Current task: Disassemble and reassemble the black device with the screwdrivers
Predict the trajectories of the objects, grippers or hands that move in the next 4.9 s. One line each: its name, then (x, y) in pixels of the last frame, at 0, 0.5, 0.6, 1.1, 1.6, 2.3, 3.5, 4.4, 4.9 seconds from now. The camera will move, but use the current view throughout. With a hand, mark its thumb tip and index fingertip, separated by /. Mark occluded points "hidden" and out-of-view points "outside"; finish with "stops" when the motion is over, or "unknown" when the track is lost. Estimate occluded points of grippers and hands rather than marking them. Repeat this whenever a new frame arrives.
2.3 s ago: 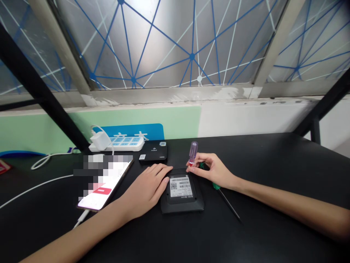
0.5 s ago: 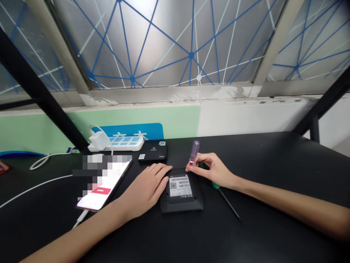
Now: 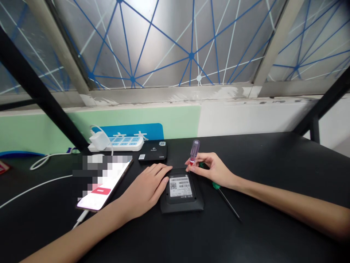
purple-handled screwdriver: (194, 155) (193, 155) (194, 156) (200, 151) (206, 154) (203, 161) (201, 164) (217, 177) (220, 184)
tiny screw: hidden hidden hidden (189, 173) (182, 163) (179, 161) (176, 168) hidden hidden
right hand: (190, 169)/(187, 166) (189, 169)/(188, 169) (190, 168)/(188, 169) (193, 163)/(190, 162) (194, 160)/(194, 160) (196, 156)/(194, 162) (192, 161)/(191, 168) (202, 166)/(207, 188) (202, 174)/(214, 196)

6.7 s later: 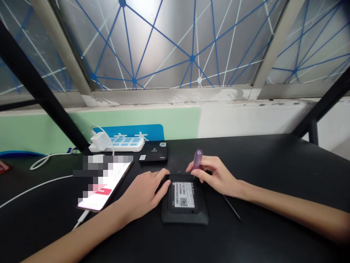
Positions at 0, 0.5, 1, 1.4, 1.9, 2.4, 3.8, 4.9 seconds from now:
right hand: (192, 171)/(189, 173) (190, 169)/(192, 166) (193, 167)/(190, 167) (192, 170)/(196, 167) (194, 171)/(194, 165) (194, 170)/(193, 170) stops

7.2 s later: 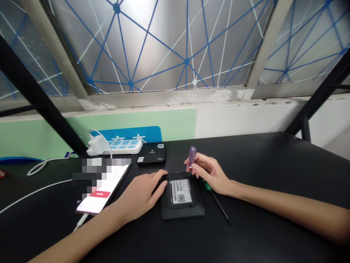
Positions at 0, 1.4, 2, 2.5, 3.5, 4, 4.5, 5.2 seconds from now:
right hand: (193, 167)/(186, 165) (188, 171)/(188, 168) (192, 167)/(187, 166) (191, 169)/(191, 166) (191, 169)/(188, 165) (189, 170)/(192, 165) (189, 170)/(188, 164) (189, 174)/(189, 167)

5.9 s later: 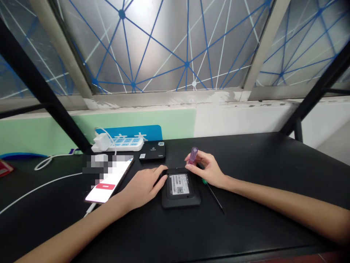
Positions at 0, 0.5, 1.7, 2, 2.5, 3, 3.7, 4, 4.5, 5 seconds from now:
purple-handled screwdriver: (192, 159) (192, 156) (192, 156) (192, 154) (192, 156) (192, 158) (193, 156) (192, 155) (192, 156) (195, 152)
right hand: (187, 166)/(188, 162) (190, 162)/(187, 161) (189, 164)/(190, 160) (191, 161)/(187, 159) (188, 164)/(188, 161) (187, 167)/(188, 160) (189, 165)/(189, 160) (191, 164)/(188, 162) (190, 165)/(189, 161) (193, 156)/(187, 155)

